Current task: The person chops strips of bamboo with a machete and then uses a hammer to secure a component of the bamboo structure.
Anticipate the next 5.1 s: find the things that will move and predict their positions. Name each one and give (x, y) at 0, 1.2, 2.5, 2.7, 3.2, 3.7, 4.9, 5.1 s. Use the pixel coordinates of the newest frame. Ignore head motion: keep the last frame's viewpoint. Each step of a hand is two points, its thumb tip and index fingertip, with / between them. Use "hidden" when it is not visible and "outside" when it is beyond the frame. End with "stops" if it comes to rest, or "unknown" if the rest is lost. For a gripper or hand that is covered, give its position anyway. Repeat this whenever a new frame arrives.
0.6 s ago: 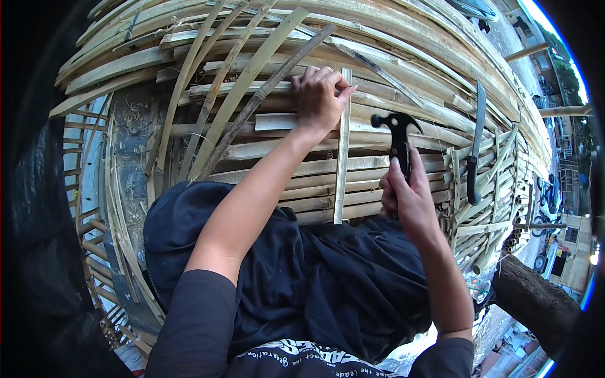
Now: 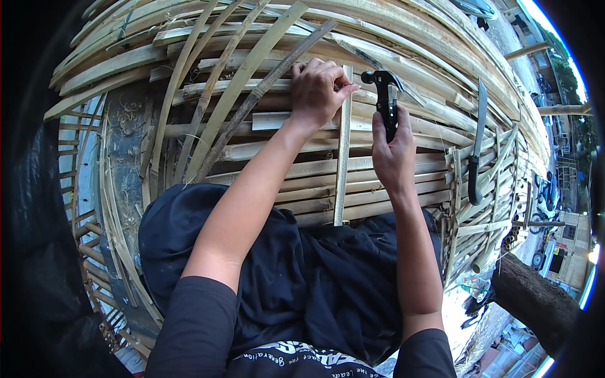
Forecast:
black claw hammer: (387, 97) (379, 101) (387, 101) (376, 100) (385, 99) (373, 101) (394, 101) (384, 103)
right hand: (378, 114)/(385, 109) (363, 119)/(374, 114) (368, 115)/(378, 114) (363, 116)/(372, 116) (368, 113)/(380, 113) (364, 114)/(376, 109) (371, 113)/(385, 112) (364, 116)/(376, 115)

